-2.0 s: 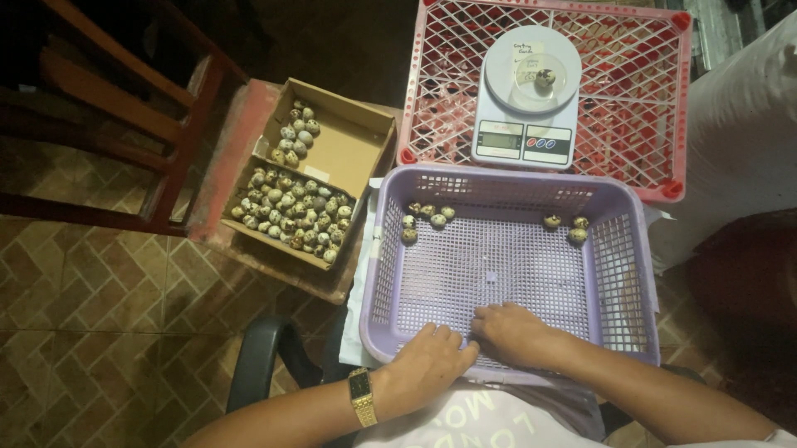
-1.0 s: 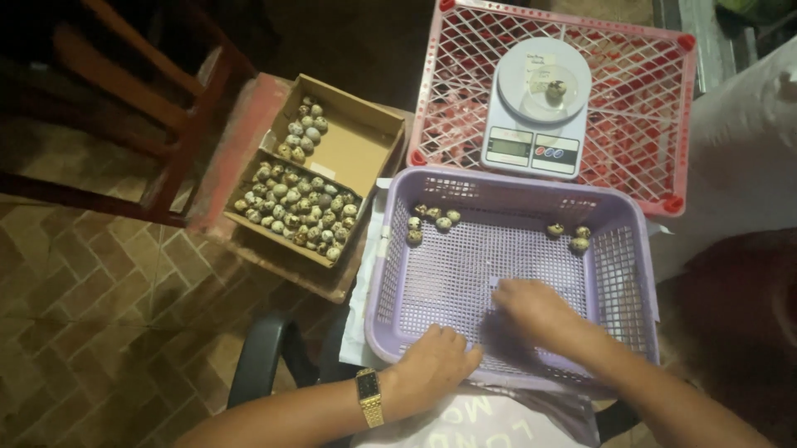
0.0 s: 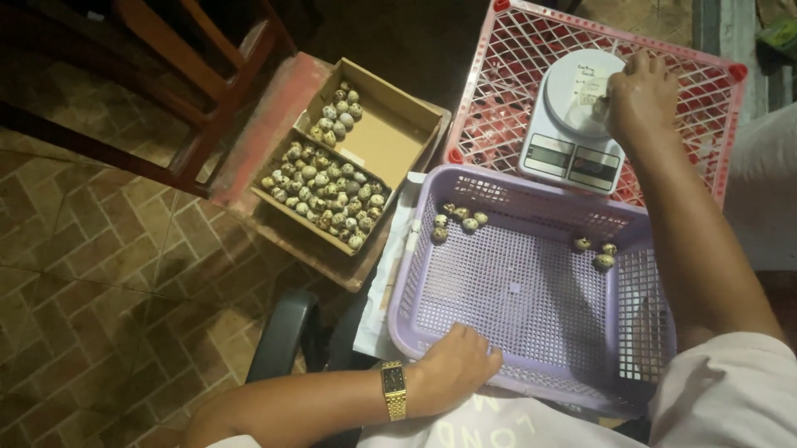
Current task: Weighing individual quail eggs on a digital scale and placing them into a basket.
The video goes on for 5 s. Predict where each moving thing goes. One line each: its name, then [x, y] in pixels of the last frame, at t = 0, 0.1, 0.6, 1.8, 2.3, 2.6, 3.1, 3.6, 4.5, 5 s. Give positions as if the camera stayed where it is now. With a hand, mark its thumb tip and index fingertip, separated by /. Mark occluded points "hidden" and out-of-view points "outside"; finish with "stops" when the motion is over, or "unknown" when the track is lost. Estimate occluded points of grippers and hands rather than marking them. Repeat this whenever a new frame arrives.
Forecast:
left hand: [470, 371]/[472, 365] [471, 368]/[474, 363] [476, 367]/[483, 362] [504, 362]/[507, 351] [486, 373]/[494, 355] [475, 368]/[483, 366] [469, 366]/[493, 354] [472, 363]/[490, 357] [475, 362]/[495, 352] [474, 362]/[495, 352]
right hand: [603, 109]/[615, 101] [597, 112]/[618, 99] [601, 108]/[627, 87] [317, 181]/[315, 171] [396, 166]/[394, 159] [568, 226]/[574, 239] [585, 247]/[587, 236] [580, 244]/[585, 242] stops

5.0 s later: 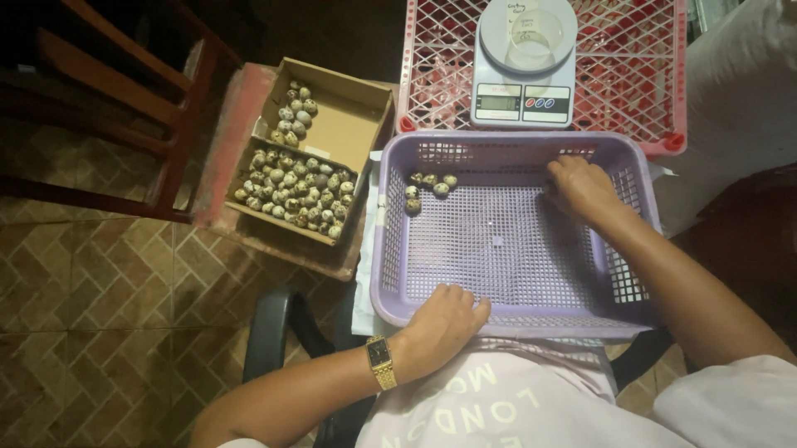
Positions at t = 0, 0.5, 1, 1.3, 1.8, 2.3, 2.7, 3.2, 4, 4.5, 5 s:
speckled quail egg: hidden [558, 27] [532, 40] [538, 32] stops
left hand: [459, 318]/[479, 304] [456, 323]/[472, 310] [461, 323]/[474, 308] [462, 325]/[469, 312] [464, 325]/[456, 327] [463, 316]/[478, 306] stops
right hand: [548, 183]/[555, 181] [546, 29]/[556, 22] [520, 51]/[533, 37] [527, 44]/[538, 28] [473, 312]/[463, 295] [485, 295]/[492, 296] [484, 300]/[502, 304] [484, 303]/[502, 307] stops

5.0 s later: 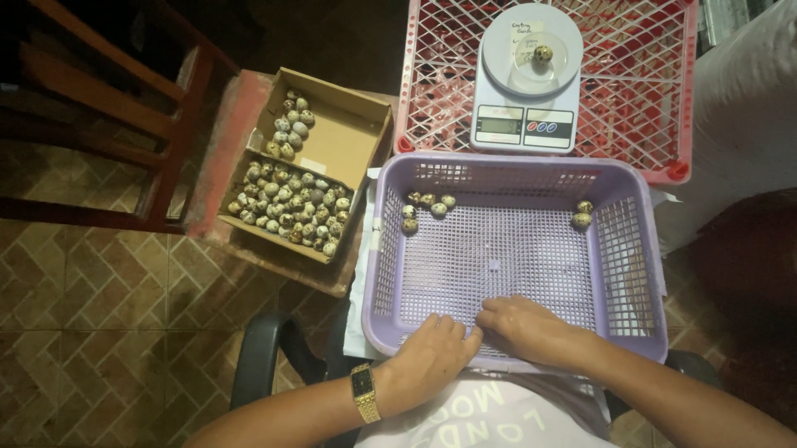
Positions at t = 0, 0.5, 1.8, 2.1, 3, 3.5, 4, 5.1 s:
speckled quail egg: [543, 55] [543, 55] [543, 55] [543, 55] [543, 55] [543, 55] [543, 55] [549, 38]
left hand: [455, 348]/[471, 331] [456, 348]/[471, 331] [456, 348]/[470, 333] [456, 348]/[470, 333] [450, 352]/[475, 331] [434, 394]/[459, 346] [451, 355]/[454, 348] [450, 360]/[474, 329]
right hand: [480, 335]/[496, 338] [480, 333]/[498, 338] [480, 334]/[495, 338] [481, 334]/[496, 339] [496, 315]/[494, 312] [538, 210]/[532, 200] [550, 64]/[555, 51] [527, 44]/[553, 29]

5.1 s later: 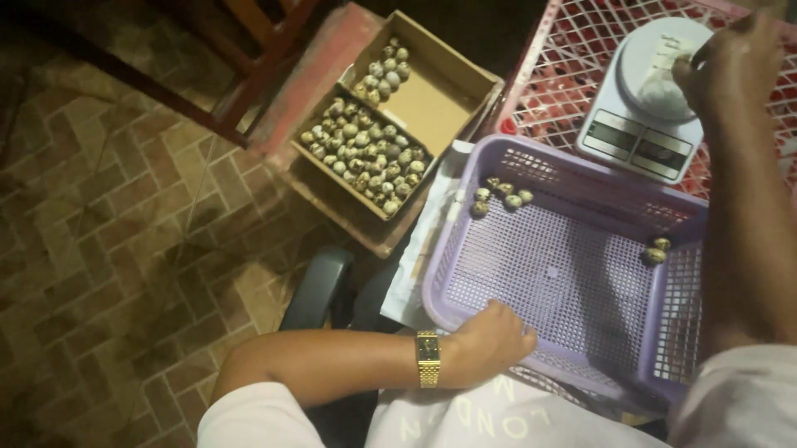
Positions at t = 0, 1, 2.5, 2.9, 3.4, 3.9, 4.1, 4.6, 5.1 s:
left hand: [494, 353]/[525, 331] [512, 344]/[514, 356] [499, 344]/[521, 334] stops
right hand: [668, 62]/[703, 54] [334, 152]/[333, 144] [661, 228]/[656, 223] [644, 245]/[652, 230] [649, 248]/[641, 234] [648, 247]/[636, 235] [648, 248]/[638, 237] [638, 240]/[636, 231] [628, 241]/[626, 233]

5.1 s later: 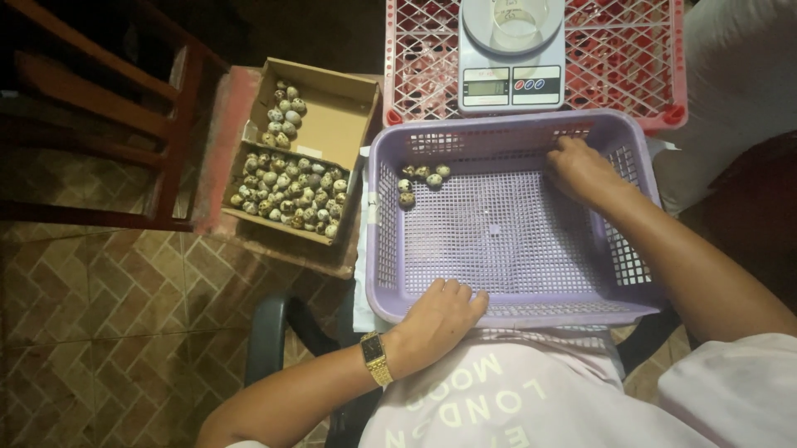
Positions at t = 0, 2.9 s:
right hand: [554, 176]/[550, 169] [445, 327]/[420, 281]

